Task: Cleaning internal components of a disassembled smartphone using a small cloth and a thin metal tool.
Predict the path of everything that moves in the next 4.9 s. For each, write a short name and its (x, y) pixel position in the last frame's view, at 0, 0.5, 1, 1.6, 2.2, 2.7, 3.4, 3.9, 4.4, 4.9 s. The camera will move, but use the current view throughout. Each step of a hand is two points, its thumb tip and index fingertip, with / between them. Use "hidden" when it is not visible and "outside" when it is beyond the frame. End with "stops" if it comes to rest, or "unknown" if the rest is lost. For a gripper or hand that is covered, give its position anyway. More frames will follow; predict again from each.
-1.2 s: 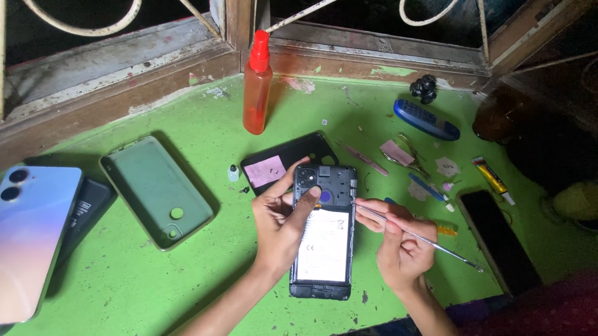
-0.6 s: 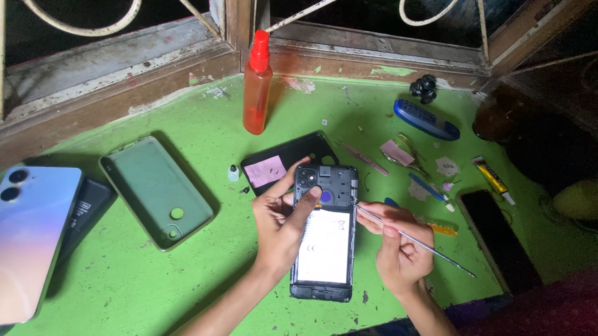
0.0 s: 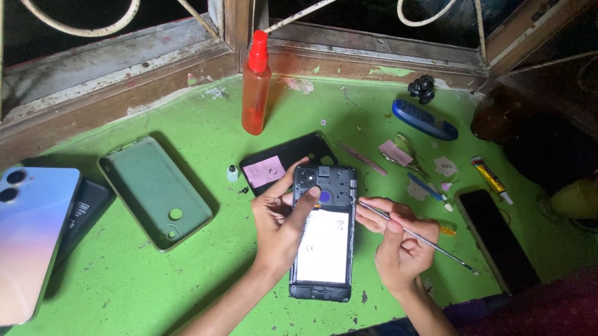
thin metal pry tool: (418, 237) (415, 239) (400, 246) (416, 234) (414, 235) (417, 244) (383, 272) (431, 228) (374, 194) (382, 194)
right hand: (388, 219)/(395, 213) (386, 222)/(393, 212) (379, 223)/(373, 213) (390, 220)/(391, 225) (393, 231)/(395, 225) (383, 231)/(387, 225) (359, 238)/(368, 235) (411, 213)/(406, 215) (349, 216)/(345, 209) (348, 218)/(348, 211)

